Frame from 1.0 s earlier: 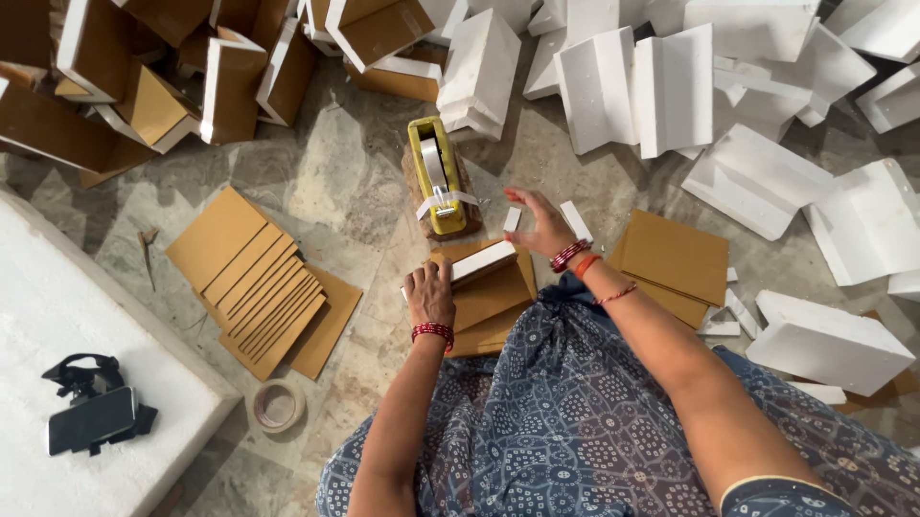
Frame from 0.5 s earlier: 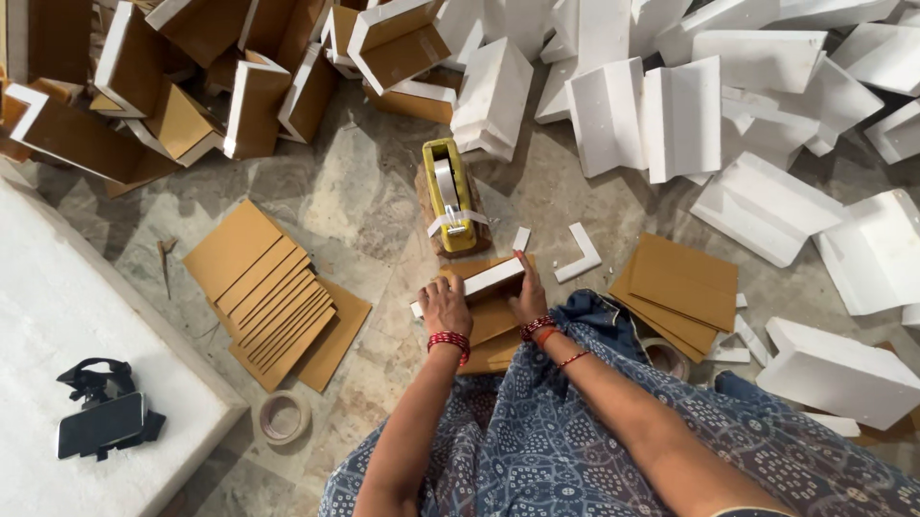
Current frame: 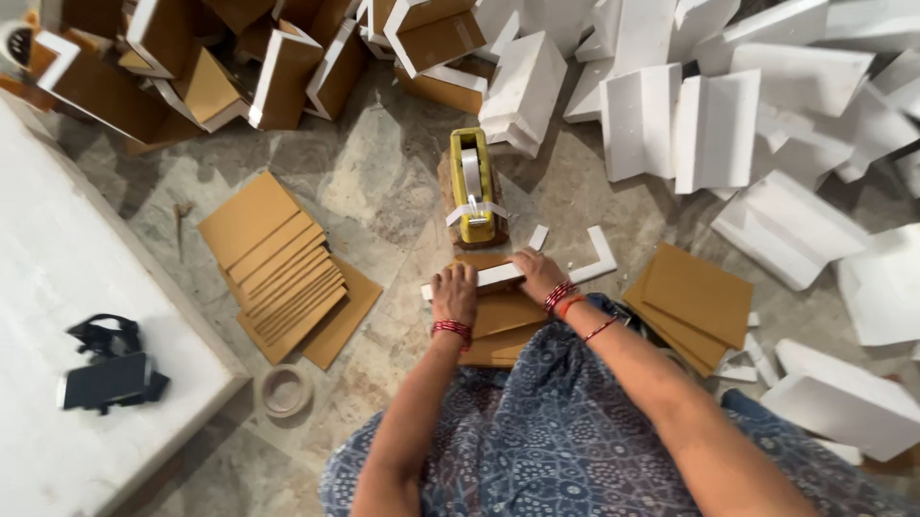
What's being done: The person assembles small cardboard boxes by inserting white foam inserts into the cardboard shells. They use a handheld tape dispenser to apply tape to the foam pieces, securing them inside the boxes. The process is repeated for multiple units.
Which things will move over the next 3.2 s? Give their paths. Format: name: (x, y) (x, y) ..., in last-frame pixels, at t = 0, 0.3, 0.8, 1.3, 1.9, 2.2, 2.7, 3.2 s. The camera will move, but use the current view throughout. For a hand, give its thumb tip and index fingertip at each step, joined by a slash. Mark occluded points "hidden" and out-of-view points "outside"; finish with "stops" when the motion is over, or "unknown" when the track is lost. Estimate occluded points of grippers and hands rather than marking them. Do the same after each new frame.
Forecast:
white foam corner insert with cardboard lining: (486, 294) (464, 300) (466, 296) stops
left hand: (470, 286)/(469, 270) (480, 288)/(482, 273) (485, 290)/(485, 265) stops
right hand: (522, 280)/(508, 256) (499, 294)/(494, 267) (479, 208)/(489, 216) (510, 295)/(510, 295) (500, 285)/(513, 283) (521, 282)/(522, 267) (483, 228)/(480, 233) (480, 231)/(488, 239)

